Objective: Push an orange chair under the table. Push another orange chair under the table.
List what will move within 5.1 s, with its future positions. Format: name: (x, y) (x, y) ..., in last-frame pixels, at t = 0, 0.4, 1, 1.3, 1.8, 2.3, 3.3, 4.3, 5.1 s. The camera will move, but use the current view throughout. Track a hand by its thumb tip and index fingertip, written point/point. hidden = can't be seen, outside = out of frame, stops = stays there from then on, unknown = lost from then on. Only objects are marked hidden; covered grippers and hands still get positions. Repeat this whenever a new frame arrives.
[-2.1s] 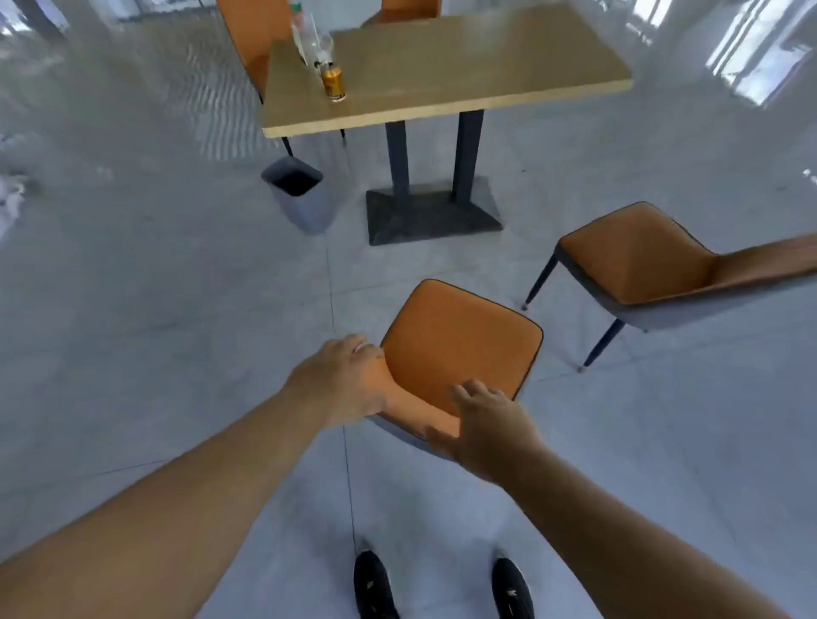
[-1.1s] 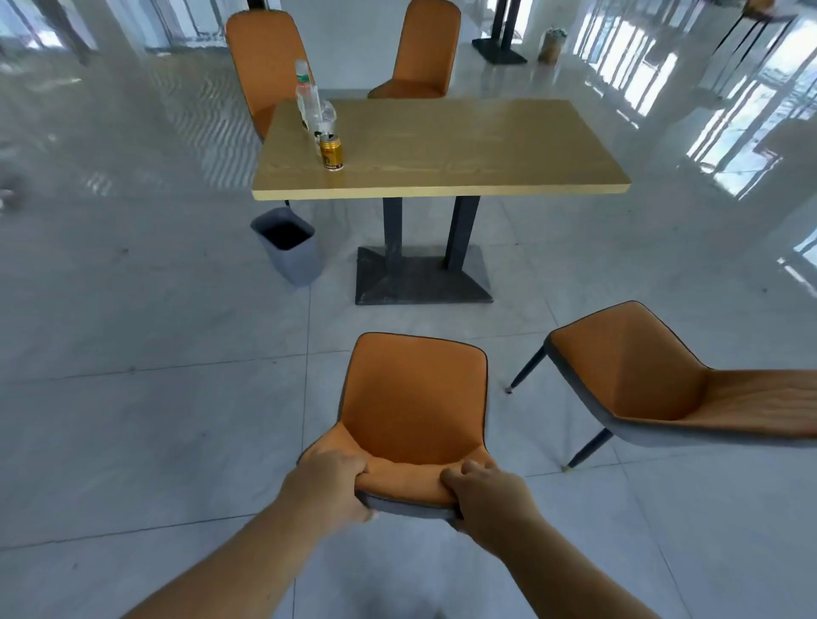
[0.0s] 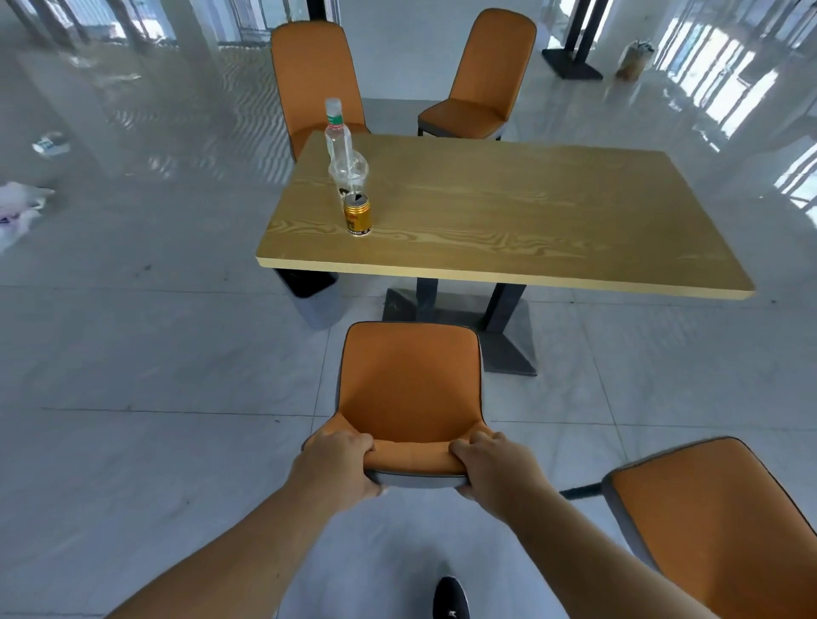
orange chair: (411, 398) (408, 362) (405, 357) (424, 370) stops
orange chair: (721, 530) (721, 530) (721, 530) (721, 530) (721, 530) (721, 530) (735, 557) (637, 400) (712, 385)
left hand: (390, 485)/(375, 453) (382, 411)/(372, 387) (436, 426)/(409, 389) (713, 512)/(662, 426) outside outside outside (708, 479)/(689, 443) outside/(803, 282)
right hand: (451, 474)/(453, 453) (439, 409)/(443, 392) (478, 452)/(498, 404) (790, 581)/outside outside outside outside (793, 476)/(764, 454) outside

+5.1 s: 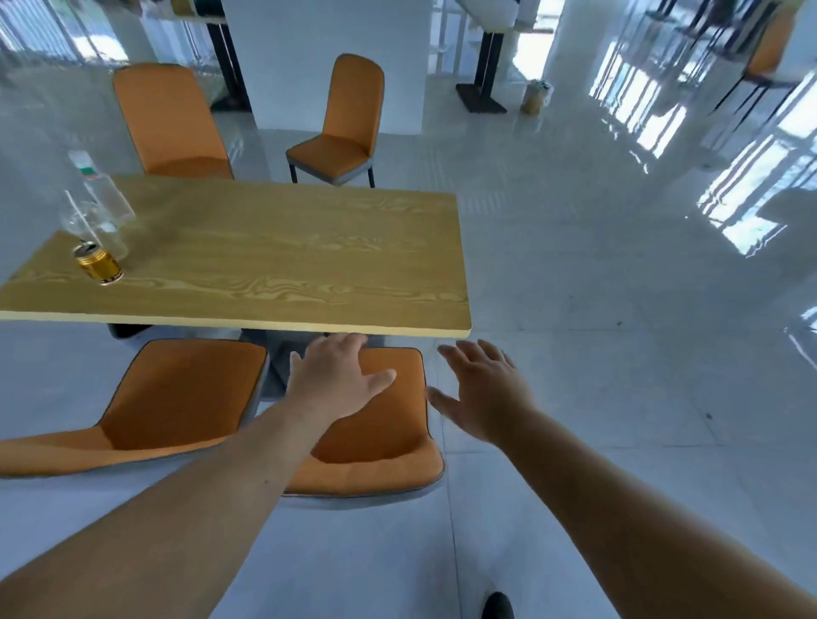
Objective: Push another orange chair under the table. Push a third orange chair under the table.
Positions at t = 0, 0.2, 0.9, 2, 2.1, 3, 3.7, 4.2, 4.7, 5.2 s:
orange chair: (342, 128) (342, 128) (342, 128) (342, 128) (342, 128) (342, 128) (342, 128) (342, 118) (345, 122) (361, 130)
left hand: (394, 370)/(362, 338) (504, 235)/(461, 192) outside outside outside outside (338, 31)/(328, 44) (366, 55)/(365, 71) (371, 70)/(369, 75) (380, 82)/(378, 88)
right hand: (425, 389)/(441, 346) (531, 262)/(552, 208) (699, 5)/outside outside outside outside (338, 20)/(323, 23) (356, 48)/(345, 61) (346, 68)/(345, 72) (353, 83)/(353, 88)

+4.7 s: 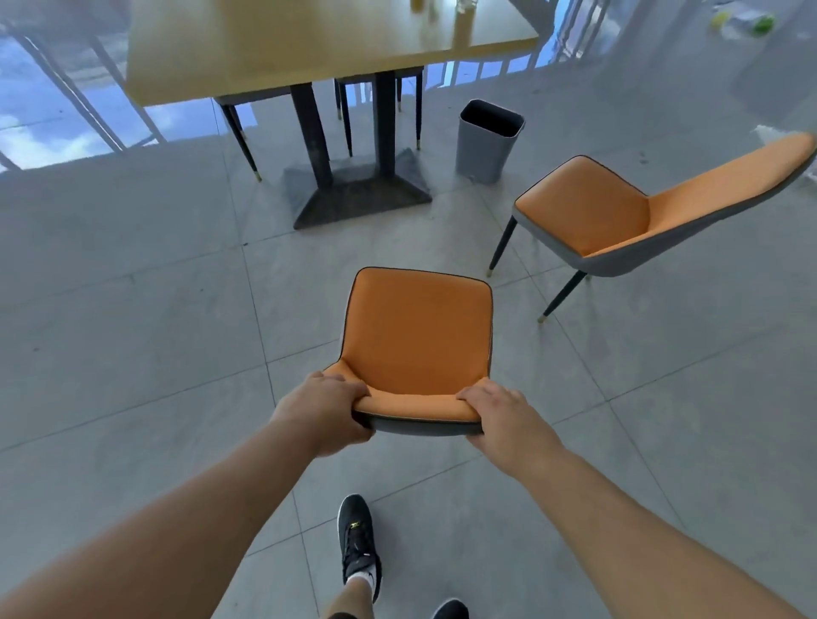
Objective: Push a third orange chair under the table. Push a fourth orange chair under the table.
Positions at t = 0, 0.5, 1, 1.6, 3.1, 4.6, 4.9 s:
orange chair: (415, 347) (357, 297) (348, 238) (316, 167) (394, 146) stops
left hand: (368, 423)/(369, 405) (305, 332)/(306, 314) (316, 242)/(314, 228) (292, 157)/(288, 146) outside (790, 142)/(732, 152) (814, 160)/(760, 177)
right hand: (466, 426)/(454, 394) (391, 326)/(380, 302) (389, 228)/(376, 215) (354, 135)/(343, 129) outside outside outside/(783, 149)

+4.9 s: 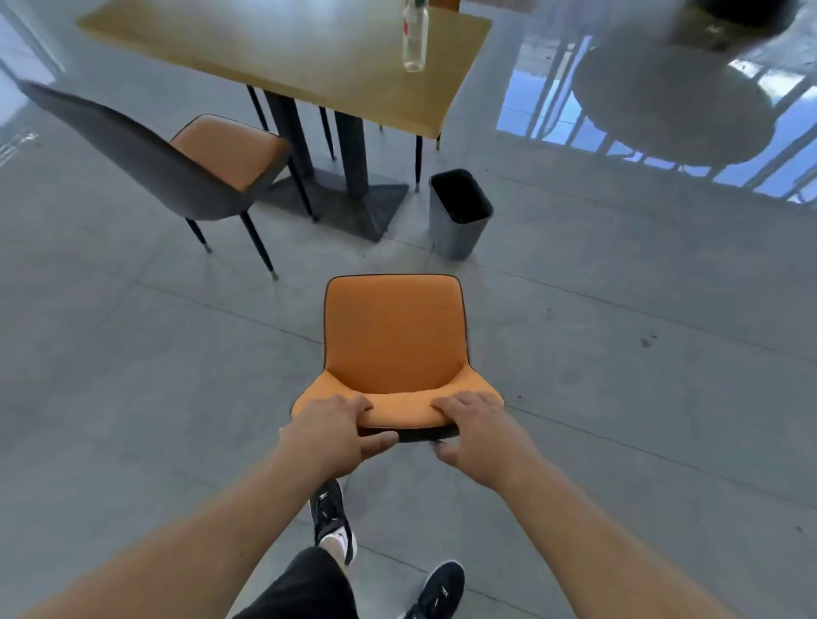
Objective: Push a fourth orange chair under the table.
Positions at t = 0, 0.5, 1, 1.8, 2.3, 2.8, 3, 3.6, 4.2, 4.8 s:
orange chair: (198, 166) (198, 166) (198, 166) (198, 166) (198, 166) (168, 127) (176, 137) (189, 156) stops
orange chair: (396, 351) (389, 338) (349, 296) (339, 218) (337, 200) (339, 198) (338, 200) (315, 199) (304, 193) (304, 193)
left hand: (397, 433)/(370, 408) (346, 401)/(346, 373) (268, 315)/(277, 298) (257, 189)/(269, 176) (254, 163)/(265, 153) (126, 117)/(128, 109) (119, 117)/(123, 115) (128, 134)/(130, 129) (154, 60)/(166, 83) outside
right hand: (431, 438)/(434, 398) (414, 396)/(408, 367) (331, 322)/(332, 296) (308, 195)/(314, 182) (307, 173)/(316, 164) (229, 157)/(242, 148) (227, 157)/(240, 149) (198, 148)/(202, 148) (178, 74)/(218, 92) outside

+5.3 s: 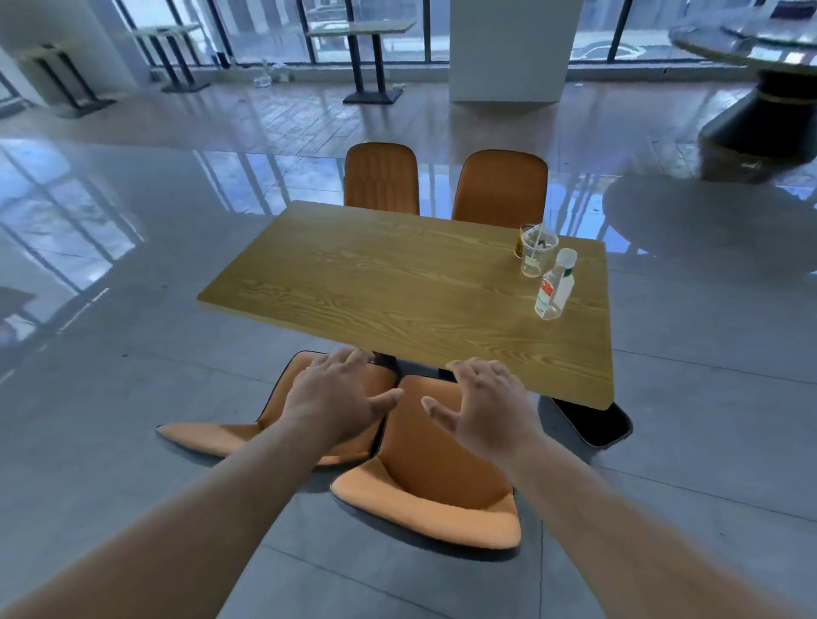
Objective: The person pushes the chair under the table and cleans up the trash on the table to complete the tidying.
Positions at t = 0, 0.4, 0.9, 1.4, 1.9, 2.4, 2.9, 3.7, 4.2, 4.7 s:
left hand: (403, 387)/(369, 352) (163, 369)/(148, 339) outside (34, 212)/(41, 195) (107, 134)/(118, 121) (218, 89)/(233, 78) (324, 57)/(338, 47) (417, 76)/(437, 75) (453, 106)/(467, 111) (469, 145)/(474, 156)
right hand: (425, 394)/(451, 362) (191, 362)/(231, 324) (4, 299)/(75, 275) (72, 212)/(111, 204) (132, 139)/(159, 130) (228, 97)/(247, 95) (329, 69)/(348, 72) (407, 86)/(411, 98) (428, 106)/(419, 121) (415, 136)/(402, 147)

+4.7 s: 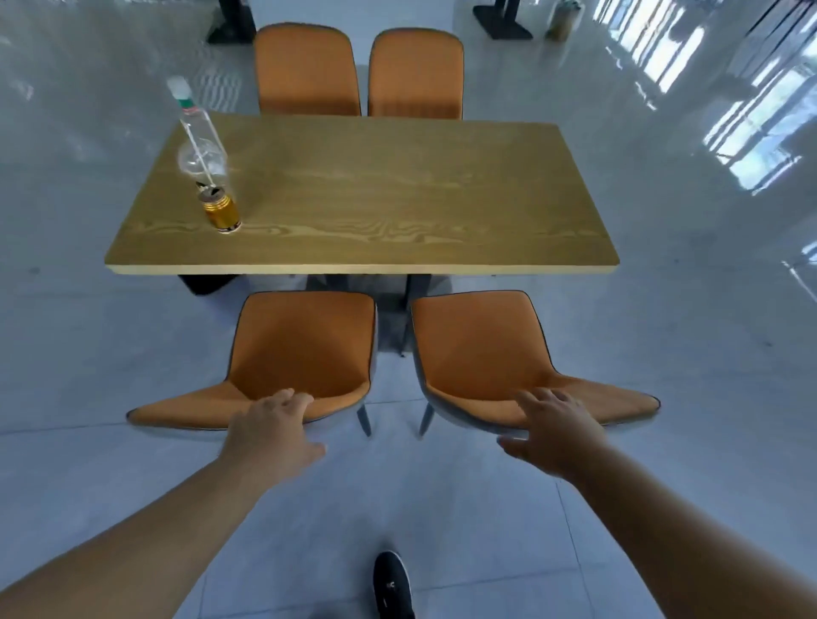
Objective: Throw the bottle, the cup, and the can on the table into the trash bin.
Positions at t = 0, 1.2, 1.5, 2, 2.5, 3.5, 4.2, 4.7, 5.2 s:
orange chair: (291, 364) (297, 376) (269, 372) stops
orange chair: (498, 360) (468, 370) (439, 341) stops
clear plastic bottle: (199, 125) (199, 125) (199, 125) (199, 125) (199, 125) (199, 125) (199, 125) (200, 124) (114, 137)
left hand: (329, 440)/(310, 393) (315, 455)/(319, 430) (347, 398)/(329, 376) outside outside (87, 50)/(137, 29) (167, 136)/(207, 124) (189, 146)/(228, 135) (190, 146)/(230, 137)
right hand: (496, 438)/(510, 395) (479, 448)/(475, 433) (429, 385)/(448, 372) (62, 161)/(130, 98) outside/(33, 69) (111, 52)/(158, 55) (112, 78)/(148, 88) (185, 110)/(200, 113) (97, 124)/(122, 124)

